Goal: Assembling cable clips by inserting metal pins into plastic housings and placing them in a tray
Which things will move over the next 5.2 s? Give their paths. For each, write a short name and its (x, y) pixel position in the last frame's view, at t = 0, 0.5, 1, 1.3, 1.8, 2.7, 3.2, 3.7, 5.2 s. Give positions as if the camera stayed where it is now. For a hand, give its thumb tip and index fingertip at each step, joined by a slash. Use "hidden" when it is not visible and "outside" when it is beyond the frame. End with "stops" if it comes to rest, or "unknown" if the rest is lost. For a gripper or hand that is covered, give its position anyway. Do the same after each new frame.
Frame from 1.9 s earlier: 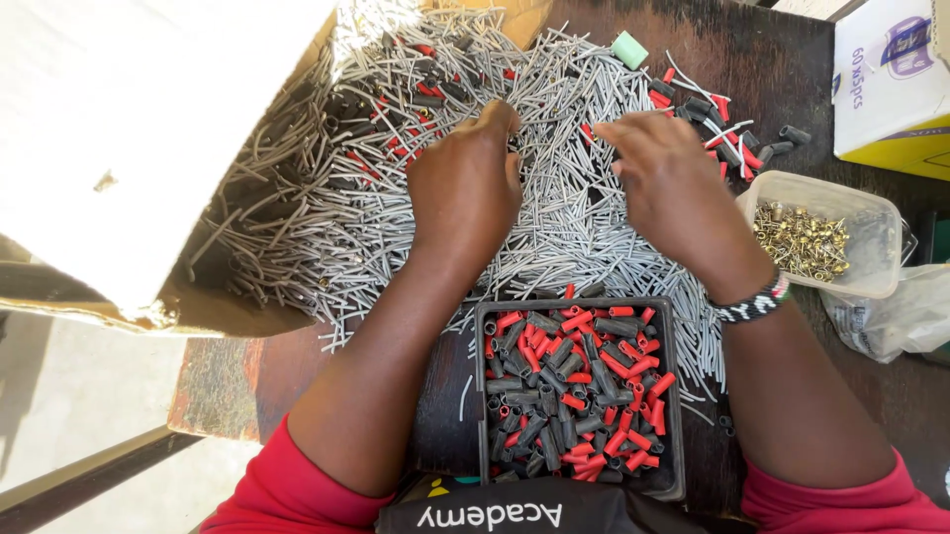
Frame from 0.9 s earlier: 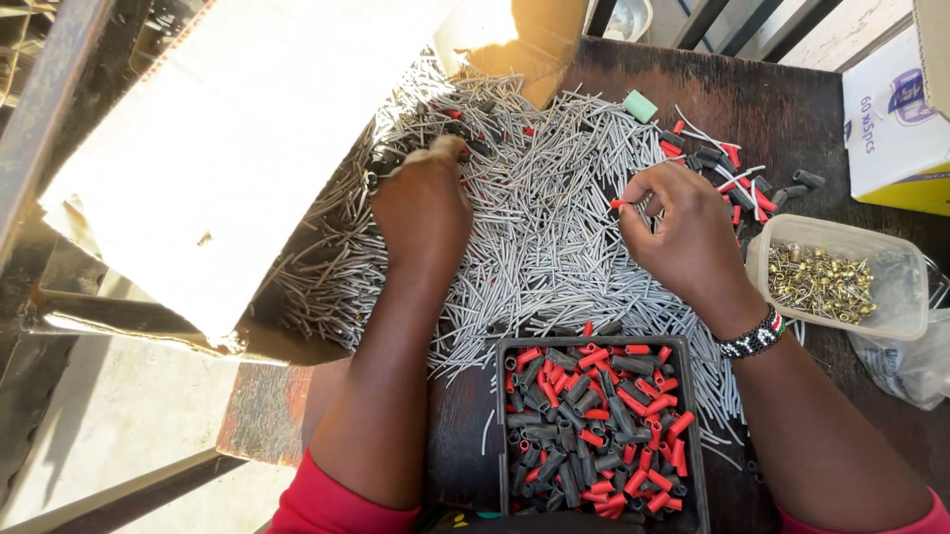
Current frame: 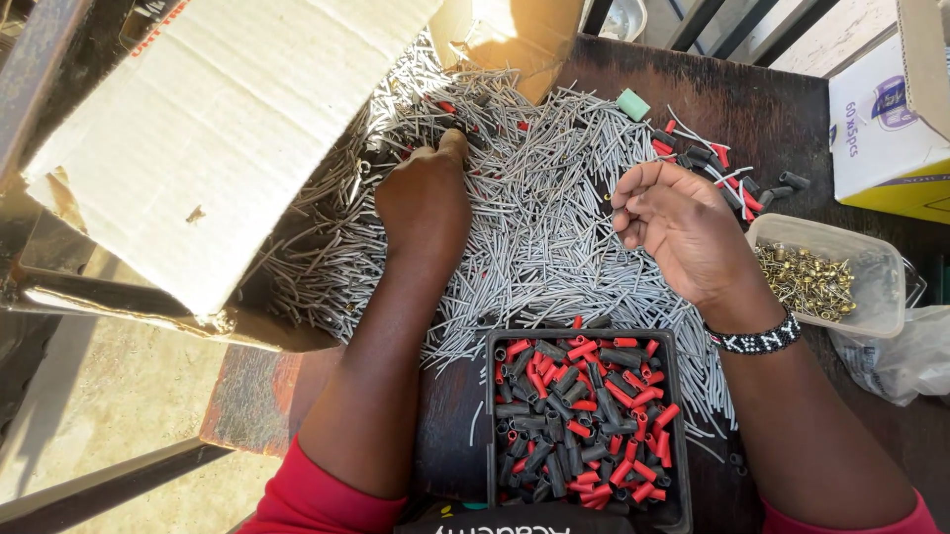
black plastic sleeve: hidden hidden hidden hidden hidden (550, 225) (566, 228) (576, 210) hidden
handful of red and black sleeves: hidden hidden hidden hidden hidden hidden hidden (619, 209) (718, 186)
left hand: (441, 175)/(457, 152) (603, 225)/(588, 204) (529, 203)/(533, 190) (535, 212)/(544, 208) (522, 203)/(531, 195) (498, 195)/(511, 191) (508, 195)/(509, 194) (563, 217)/(568, 207) (564, 217)/(584, 213)
right hand: (632, 205)/(618, 187) (603, 188)/(582, 197) (600, 204)/(590, 202) (594, 207)/(585, 204) (586, 220)/(559, 216) (558, 228)/(551, 217) (567, 230)/(571, 222) (587, 214)/(584, 211) (726, 193)/(721, 185)

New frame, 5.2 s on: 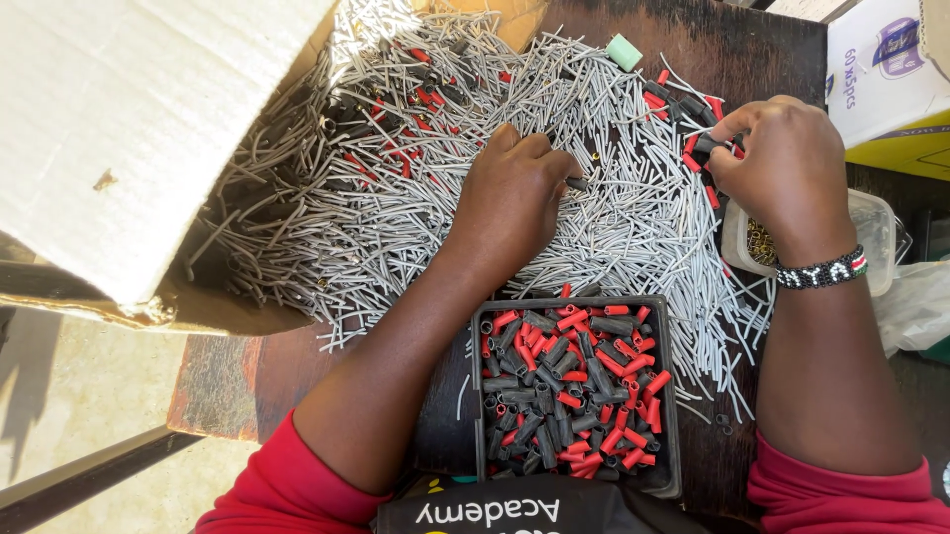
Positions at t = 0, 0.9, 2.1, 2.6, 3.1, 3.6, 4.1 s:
handful of red and black sleeves: (712, 145) (712, 157) (646, 166) hidden hidden hidden hidden
left hand: (553, 182)/(575, 177) (557, 185)/(575, 175) (599, 178)/(589, 165) (576, 194)/(575, 191) (576, 198)/(575, 189) stops
right hand: (721, 152)/(716, 144) (715, 169)/(716, 152) (643, 144)/(644, 136) (696, 118)/(716, 136) (696, 156)/(705, 157) (721, 134)/(720, 143) (704, 142)/(700, 159)

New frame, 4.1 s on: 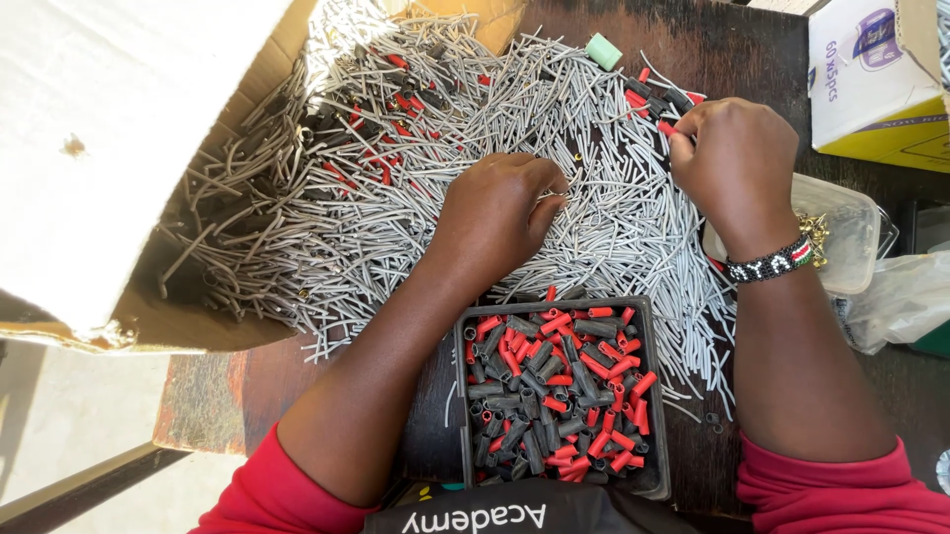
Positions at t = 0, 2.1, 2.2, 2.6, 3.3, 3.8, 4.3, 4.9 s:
handful of red and black sleeves: hidden hidden hidden hidden (729, 158) (688, 181) (695, 191) (756, 104)
right hand: (689, 138)/(686, 155) (566, 466)/(512, 409) (570, 458)/(519, 402) (687, 191)/(690, 185) (773, 175)/(731, 155) (709, 182)/(678, 173) (726, 179)/(695, 186) (766, 99)/(757, 81)

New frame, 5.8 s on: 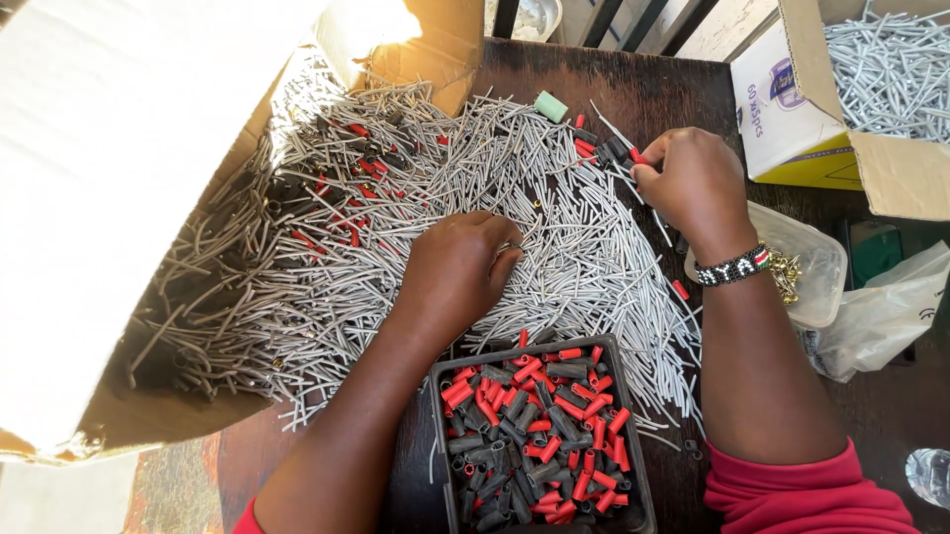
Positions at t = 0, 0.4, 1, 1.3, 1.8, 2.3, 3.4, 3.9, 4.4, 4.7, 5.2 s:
handful of red and black sleeves: (668, 132) (663, 124) (681, 161) (688, 177) (727, 159) (718, 161) (677, 166) (624, 230) (550, 320) (489, 394) (505, 416)
right hand: (645, 169)/(645, 167) (666, 139)/(661, 138) (667, 177)/(677, 176) (670, 192)/(678, 190) (721, 135)/(707, 151) (712, 168)/(710, 160) (684, 175)/(673, 164) unknown

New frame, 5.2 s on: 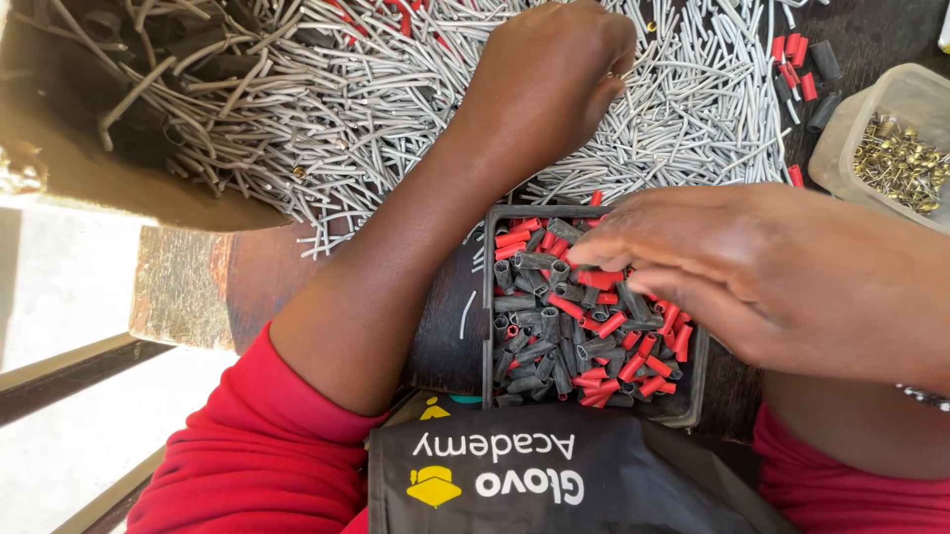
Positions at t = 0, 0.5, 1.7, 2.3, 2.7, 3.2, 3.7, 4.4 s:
handful of red and black sleeves: hidden hidden hidden hidden hidden (796, 68) (802, 63) (872, 14)
left hand: (613, 84)/(605, 79) (624, 80)/(621, 74) stops
right hand: (637, 285)/(571, 257) (896, 3)/outside (805, 81)/(800, 65) (704, 237)/(649, 208) (870, 4)/outside (861, 39)/(826, 37) (812, 78)/(793, 64) (866, 30)/(855, 25)

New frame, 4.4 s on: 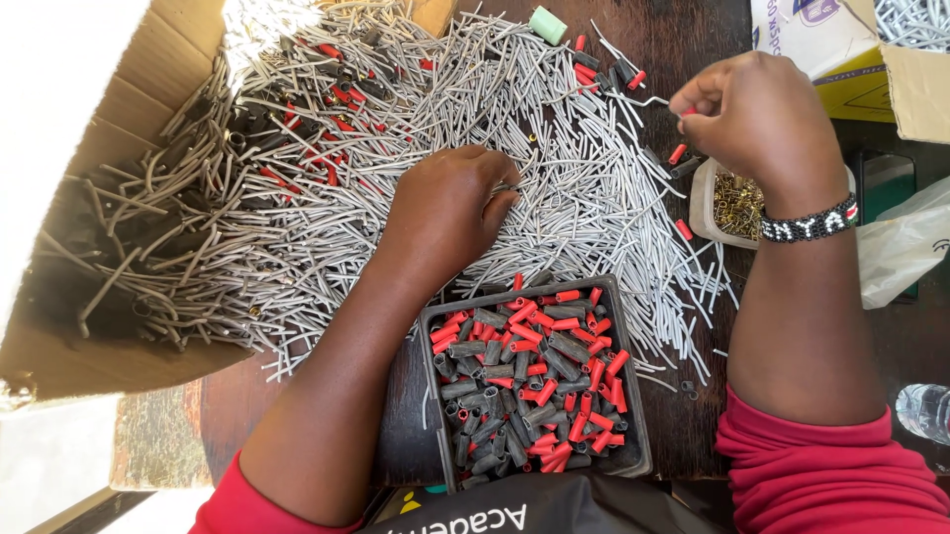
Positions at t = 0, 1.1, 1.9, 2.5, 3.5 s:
handful of red and black sleeves: (690, 111) (663, 142) (679, 107) (662, 105) hidden
right hand: (691, 122)/(683, 119) (669, 151)/(651, 151) (672, 128)/(655, 118) (639, 122)/(643, 116) (674, 190)/(710, 185)

